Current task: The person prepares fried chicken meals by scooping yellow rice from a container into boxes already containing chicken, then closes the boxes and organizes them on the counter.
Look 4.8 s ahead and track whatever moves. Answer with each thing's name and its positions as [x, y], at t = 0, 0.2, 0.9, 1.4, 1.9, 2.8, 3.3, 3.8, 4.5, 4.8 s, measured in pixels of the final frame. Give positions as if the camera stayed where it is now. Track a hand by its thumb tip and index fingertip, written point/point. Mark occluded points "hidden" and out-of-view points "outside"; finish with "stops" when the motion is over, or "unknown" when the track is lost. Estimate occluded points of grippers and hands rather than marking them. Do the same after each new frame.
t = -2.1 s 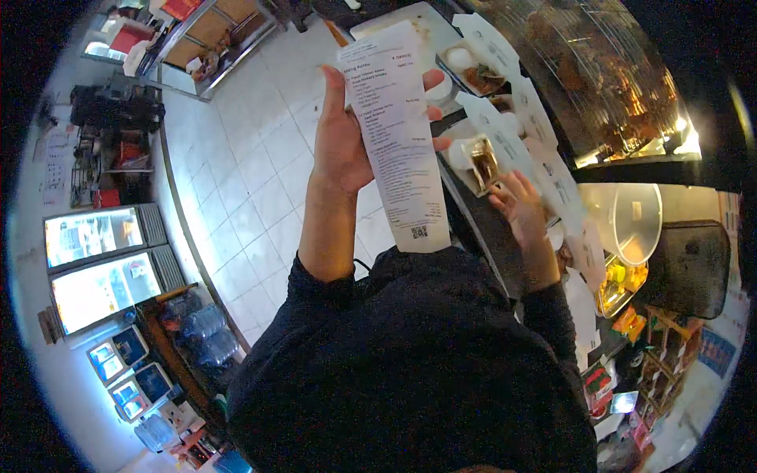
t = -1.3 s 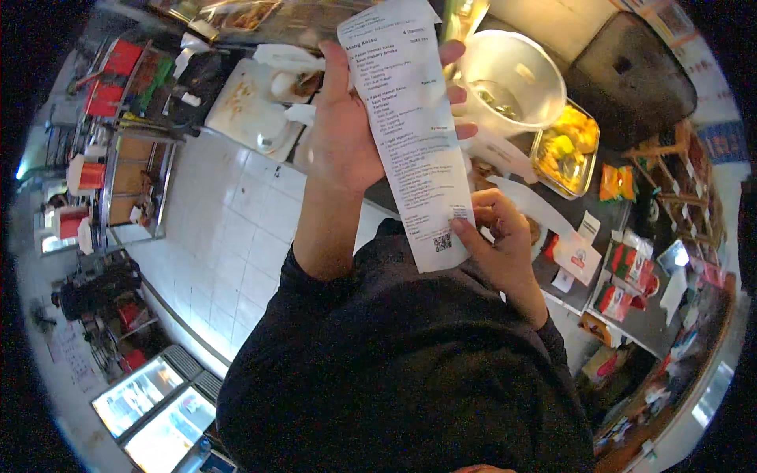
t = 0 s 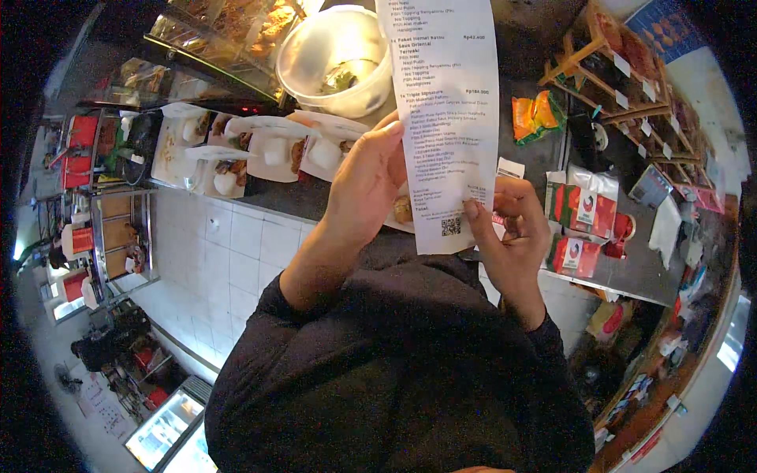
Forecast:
long paper receipt: [445, 106] [452, 111] [445, 115] [437, 113] [328, 124] [303, 95] [308, 101] [319, 107] [280, 114] [283, 109]
yellow-green scoop: hidden hidden hidden hidden [447, 92] [459, 82] [453, 86] [427, 129] [415, 183] [421, 176]
left hand: [387, 122]/[435, 106] [397, 120]/[438, 115] [387, 117]/[431, 118] [378, 115]/[428, 112] [320, 115]/[358, 112] [278, 81]/[324, 81] [281, 90]/[327, 86] [297, 88]/[337, 88] [250, 101]/[294, 95] [253, 98]/[299, 93]
right hand: [471, 202]/[485, 185] [475, 205]/[487, 189] [467, 205]/[485, 187] [462, 207]/[478, 187] [454, 134]/[451, 142] [458, 93]/[458, 94] [445, 102]/[447, 104] [440, 138]/[442, 140] [435, 217]/[432, 203] [436, 213]/[434, 187]

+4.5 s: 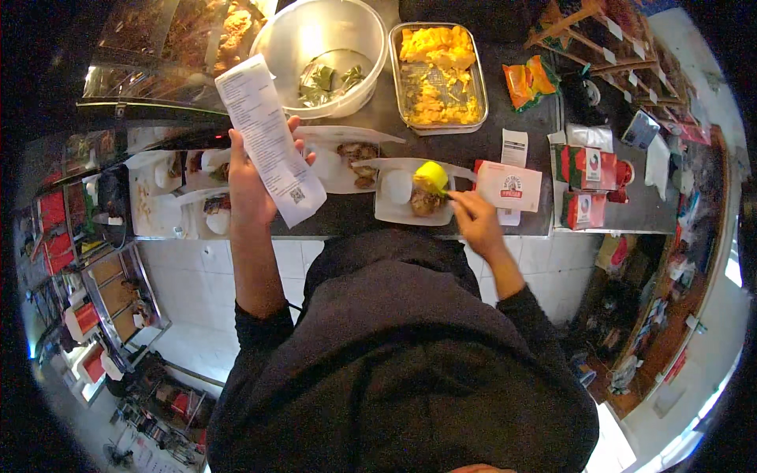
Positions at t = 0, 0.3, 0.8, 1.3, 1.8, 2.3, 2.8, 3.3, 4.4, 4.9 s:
long paper receipt: [269, 140] [272, 133] [196, 146] [235, 168] [223, 184] [220, 191] [207, 202] [218, 200] [189, 223] [209, 177]
yellow-green scoop: [431, 177] [435, 168] [438, 59] [420, 74] [399, 124] [339, 165] hidden hidden [290, 180] [463, 92]
left hand: [229, 134]/[277, 113] [233, 130]/[285, 111] [165, 177]/[214, 146] [198, 178]/[248, 158] [191, 201]/[234, 177] [191, 209]/[233, 184] [178, 214]/[210, 184] [190, 208]/[222, 181] [161, 246]/[196, 202] [168, 209]/[233, 159]
right hand: [456, 206]/[450, 192] [455, 200]/[449, 175] [440, 87]/[441, 73] [435, 85]/[436, 83] [437, 129]/[429, 133] [375, 190]/[362, 173] [426, 67]/[428, 65] [416, 69]/[420, 71] [316, 193]/[304, 181] [473, 117]/[476, 107]

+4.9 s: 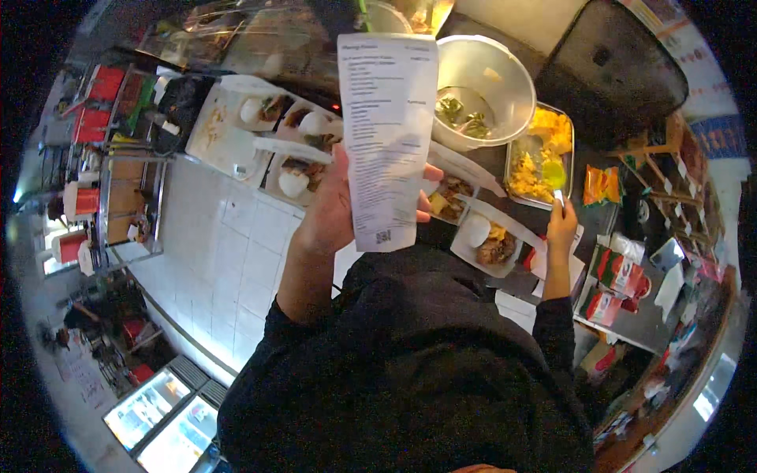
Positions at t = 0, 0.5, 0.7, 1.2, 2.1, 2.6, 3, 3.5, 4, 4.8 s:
long paper receipt: [386, 142] [496, 141] [513, 154] [513, 164] [610, 188] [564, 209] [408, 232] [374, 189] [482, 202] [537, 234]
yellow-green scoop: [554, 175] [540, 153] stops
red sauce packet: hidden hidden hidden hidden hidden hidden [717, 157] [522, 262] [500, 247] hidden
left hand: [324, 144]/[410, 141] [420, 121]/[521, 138] [431, 127]/[529, 144] [422, 128]/[542, 153] [587, 170]/[621, 193] [548, 232]/[563, 190] [362, 250]/[416, 192] [312, 184]/[395, 159] [393, 171]/[513, 177] [462, 209]/[573, 213]
right hand: [553, 198]/[556, 190] [529, 216]/[534, 206] [514, 234]/[514, 224] [524, 227]/[519, 225] [639, 210]/[639, 210] [681, 137]/[684, 139] [690, 163]/[691, 161] [541, 251]/[541, 248] [526, 244]/[529, 230] [528, 233]/[524, 221]

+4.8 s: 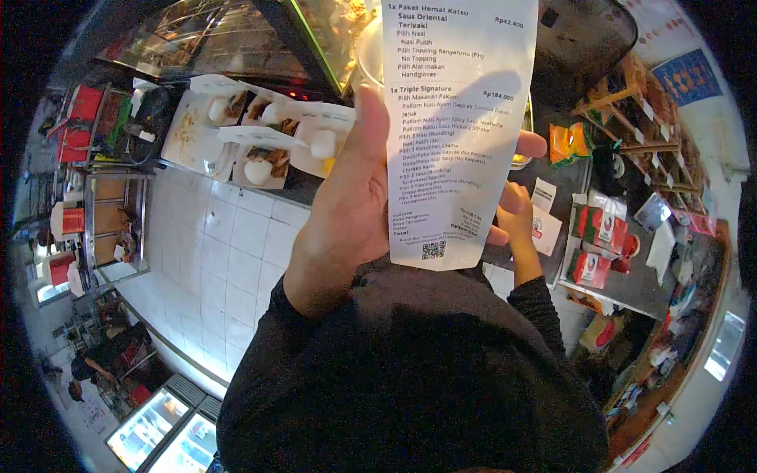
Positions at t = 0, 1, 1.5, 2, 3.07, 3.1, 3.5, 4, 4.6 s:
long paper receipt: [454, 106] [617, 135] [582, 144] [202, 202] [248, 129] [259, 124] [554, 120] [655, 173] [650, 156]
dark red sauce packet: hidden hidden hidden [472, 231] [372, 162] [369, 160] [336, 139] stops
left hand: [358, 81]/[498, 92] [615, 126]/[617, 129] [571, 138]/[581, 123] [174, 226]/[214, 164] [200, 134]/[280, 96] [209, 125]/[297, 89] [508, 75]/[577, 95] [649, 158]/[661, 168] [648, 142]/[650, 152]
right hand: [501, 196]/[496, 184] [675, 143]/[677, 140] [681, 142]/[681, 140] [496, 215]/[490, 220] [426, 223]/[422, 211] [442, 215]/[440, 202] [536, 213]/[538, 202] [646, 213]/[645, 212] [652, 160]/[657, 160]

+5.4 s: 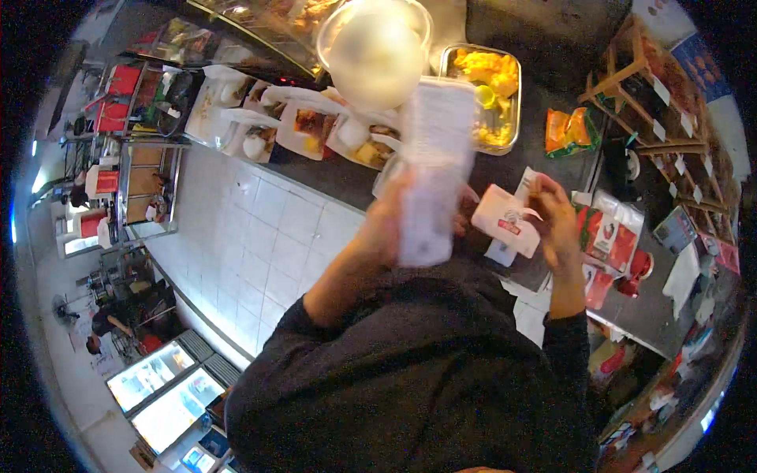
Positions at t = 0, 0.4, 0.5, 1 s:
long paper receipt: [435, 166] [224, 148] [244, 159] [319, 171]
left hand: [397, 164]/[444, 169] [213, 155]/[240, 139] [234, 162]/[260, 151] [314, 179]/[328, 179]
right hand: [543, 197]/[542, 178] [371, 158]/[363, 146] [364, 175]/[357, 163] [359, 211]/[355, 199]

